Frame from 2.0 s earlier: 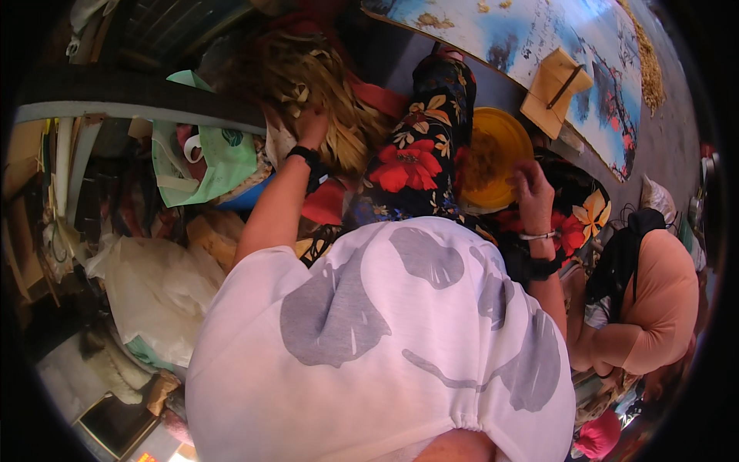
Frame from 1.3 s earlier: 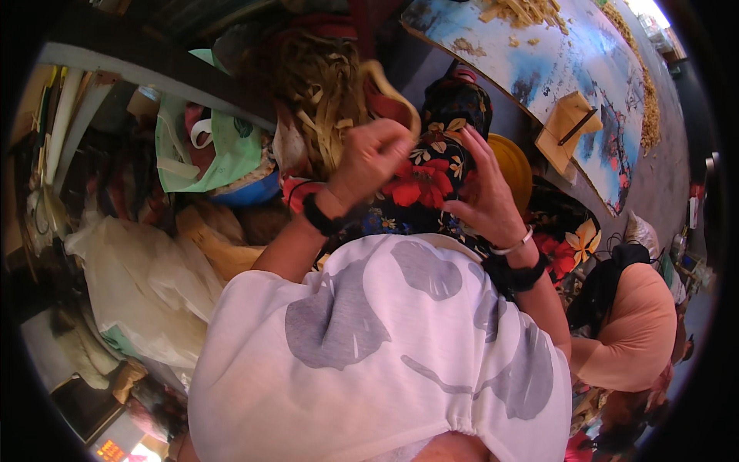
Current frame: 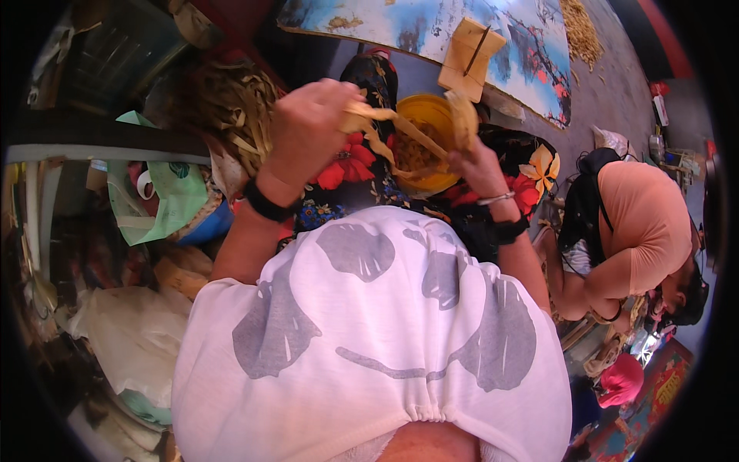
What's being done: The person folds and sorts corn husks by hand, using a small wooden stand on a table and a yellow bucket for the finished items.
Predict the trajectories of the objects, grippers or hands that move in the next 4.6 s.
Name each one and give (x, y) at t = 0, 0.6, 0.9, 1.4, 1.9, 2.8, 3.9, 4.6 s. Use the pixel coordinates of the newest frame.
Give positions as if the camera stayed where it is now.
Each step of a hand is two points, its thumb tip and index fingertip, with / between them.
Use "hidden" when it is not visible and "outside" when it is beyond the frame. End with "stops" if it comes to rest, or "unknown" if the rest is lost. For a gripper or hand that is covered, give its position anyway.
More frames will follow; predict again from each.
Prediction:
long pale yellow husk strip: (404, 125) (477, 140) (492, 123) (457, 155) (455, 143) (443, 131) (449, 131) (457, 111)
left hand: (351, 104)/(352, 93) (441, 202)/(441, 200) (444, 155)/(450, 152) (457, 126)/(463, 135) (436, 138)/(440, 134) (441, 118)/(445, 113) (448, 149)/(448, 151) (441, 124)/(439, 131)
right hand: (456, 150)/(456, 142) (527, 117)/(514, 115) (522, 124)/(515, 121) (450, 154)/(452, 149) (467, 138)/(458, 136) (460, 129)/(446, 124) (451, 131)/(452, 124) (458, 121)/(459, 98)

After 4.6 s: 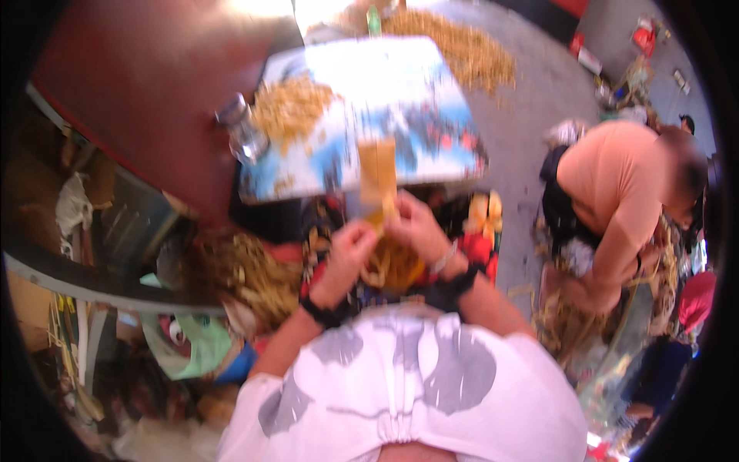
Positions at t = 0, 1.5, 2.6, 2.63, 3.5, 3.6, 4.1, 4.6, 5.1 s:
long pale yellow husk strip: (382, 217) (366, 162) (389, 239) (387, 238) (384, 239) (385, 241) (384, 238) (375, 230) (381, 214)
left hand: (374, 233)/(376, 239) (360, 162)/(360, 167) (377, 241)/(387, 246) (379, 243)/(388, 245) (376, 239)/(381, 226) (381, 238)/(387, 224) (385, 241)/(381, 236) (364, 233)/(364, 232) (380, 228)/(381, 220)
right hand: (386, 224)/(381, 206) (395, 154)/(397, 153) (369, 269)/(363, 263) (369, 270)/(364, 264) (387, 236)/(384, 238) (387, 235)/(383, 237) (390, 230)/(380, 233) (388, 238)/(391, 239) (386, 223)/(387, 215)

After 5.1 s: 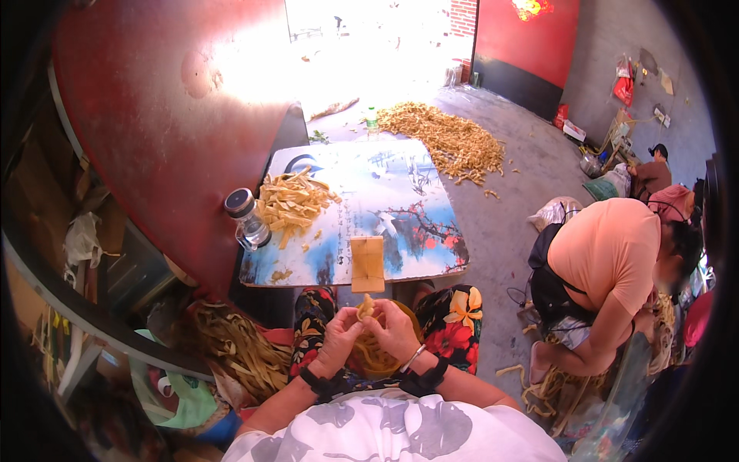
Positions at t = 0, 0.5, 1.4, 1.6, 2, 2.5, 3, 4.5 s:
long pale yellow husk strip: (366, 308) (372, 305) (368, 322) (368, 316) (366, 262) (355, 248) (352, 313) (376, 338)
left hand: (365, 321)/(366, 313) (364, 315)/(371, 307) (362, 325)/(365, 332) (364, 320)/(367, 327) (355, 262)/(353, 261) (353, 246)/(349, 246) (349, 290)/(356, 287) (366, 336)/(375, 323)
right hand: (371, 317)/(372, 309) (374, 303)/(367, 302) (373, 311)/(371, 312) (374, 307)/(373, 312) (383, 255)/(382, 257) (380, 249)/(383, 248) (389, 312)/(393, 306) (381, 331)/(380, 330)

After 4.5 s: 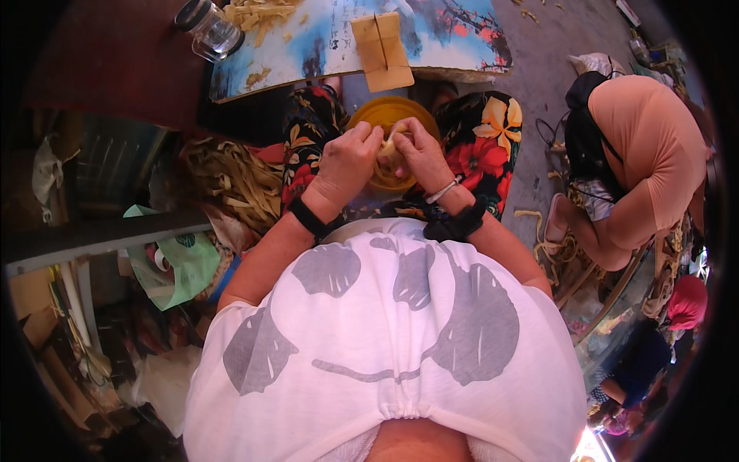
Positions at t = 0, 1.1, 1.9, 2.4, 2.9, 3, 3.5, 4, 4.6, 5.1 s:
long pale yellow husk strip: (387, 148) (376, 136) (388, 132) (382, 83) (362, 36) (353, 41) (360, 83) (366, 129) (385, 140) (379, 136)
left hand: (373, 144)/(385, 126) (365, 128)/(368, 135) (377, 136)/(385, 140) (369, 90)/(368, 93) (360, 37)/(360, 41) (347, 42)/(351, 47) (376, 106)/(380, 101) (370, 135)/(379, 141) (378, 142)/(382, 126) (370, 132)/(368, 124)
right hand: (393, 139)/(391, 137) (380, 140)/(388, 138) (388, 125)/(392, 118) (402, 72)/(397, 74) (401, 36)/(406, 38) (403, 42)/(407, 43) (377, 106)/(376, 94) (372, 155)/(369, 145) (387, 129)/(386, 131) (387, 131)/(374, 131)

